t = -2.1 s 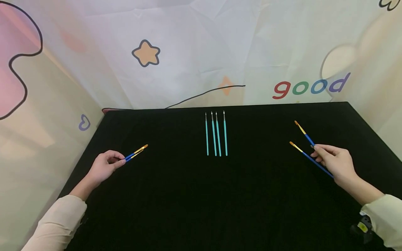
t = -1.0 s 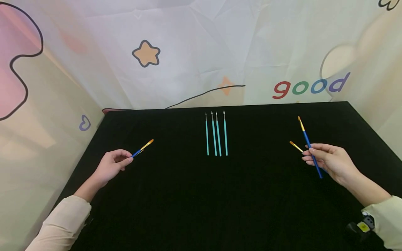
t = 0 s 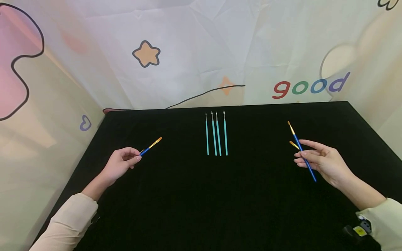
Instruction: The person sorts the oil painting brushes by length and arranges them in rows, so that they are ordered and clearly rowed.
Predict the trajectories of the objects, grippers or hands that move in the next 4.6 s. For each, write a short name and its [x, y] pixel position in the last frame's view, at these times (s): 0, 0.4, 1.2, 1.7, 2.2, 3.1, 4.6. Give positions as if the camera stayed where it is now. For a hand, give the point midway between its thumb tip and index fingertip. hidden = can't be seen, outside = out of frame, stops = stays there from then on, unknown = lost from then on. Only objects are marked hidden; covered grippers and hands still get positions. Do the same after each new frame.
blue-handled paintbrush: [142, 153] [146, 153] [155, 152] [161, 155] [167, 158] [180, 161] [192, 176]
blue-handled paintbrush: [302, 151] [300, 152] [293, 154] [289, 154] [287, 156] [282, 158] [276, 164]
left hand: [147, 155] [151, 154] [159, 154] [165, 155] [170, 158] [183, 162] [197, 170]
right hand: [295, 145] [293, 146] [286, 147] [283, 148] [281, 150] [276, 152] [268, 160]

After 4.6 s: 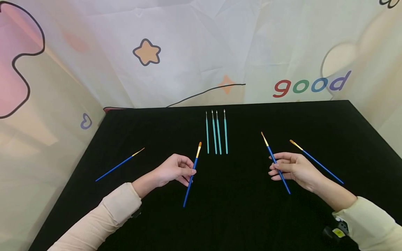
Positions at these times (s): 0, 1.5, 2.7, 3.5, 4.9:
blue-handled paintbrush: [192, 174] [202, 184] [202, 187] stops
blue-handled paintbrush: [276, 163] [259, 169] [245, 177] [231, 186] [219, 189]
left hand: [197, 169] [206, 175] stops
right hand: [268, 158] [253, 161] [242, 168] [228, 176] [217, 180]

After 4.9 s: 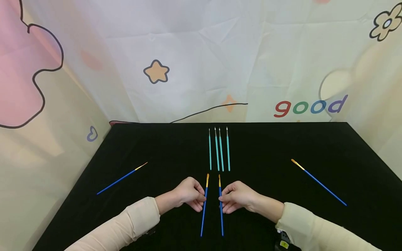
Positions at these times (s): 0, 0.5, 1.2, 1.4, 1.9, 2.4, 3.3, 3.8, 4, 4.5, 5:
left hand: [208, 193] [208, 192] [207, 190] [206, 187] [195, 180] [184, 174] [166, 165] [157, 162] [155, 162] [147, 158] [142, 157]
right hand: [220, 195] [218, 195] [224, 193] [227, 189] [238, 182] [251, 179] [273, 173] [283, 169] [286, 168] [295, 165] [299, 162]

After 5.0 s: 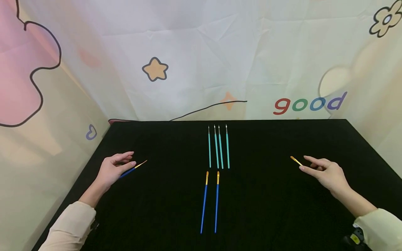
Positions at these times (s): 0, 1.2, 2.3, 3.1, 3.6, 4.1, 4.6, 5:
blue-handled paintbrush: [124, 175] [124, 175] [127, 172] [129, 169] [127, 167] [129, 166] [132, 168] [134, 173]
blue-handled paintbrush: [302, 165] [302, 165] [308, 170] [311, 169] [312, 172] [308, 176] [304, 178] [297, 178]
left hand: [142, 155] [138, 166] [139, 168] [137, 168] [136, 165] [138, 164] [142, 164] [146, 164]
right hand: [298, 159] [300, 166] [301, 167] [303, 164] [299, 165] [298, 166] [294, 168] [289, 168]

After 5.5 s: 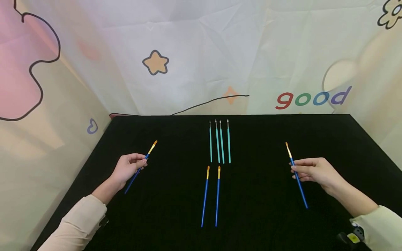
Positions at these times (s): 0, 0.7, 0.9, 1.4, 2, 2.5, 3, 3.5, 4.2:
blue-handled paintbrush: [141, 167] [148, 169] [152, 169] [161, 170] [174, 176] [187, 178] [196, 181] [205, 186] [215, 192]
blue-handled paintbrush: [296, 175] [292, 176] [290, 177] [286, 176] [280, 177] [277, 177] [275, 177] stops
left hand: [152, 157] [157, 158] [161, 158] [168, 159] [181, 164] [193, 166] [201, 169] [209, 174] [219, 178]
right hand: [287, 163] [283, 163] [282, 164] [278, 163] [273, 164] [269, 164] [267, 164] stops

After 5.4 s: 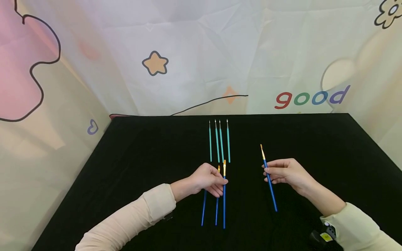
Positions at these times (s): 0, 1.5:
blue-handled paintbrush: [269, 178] [240, 195]
right hand: [262, 165] [237, 182]

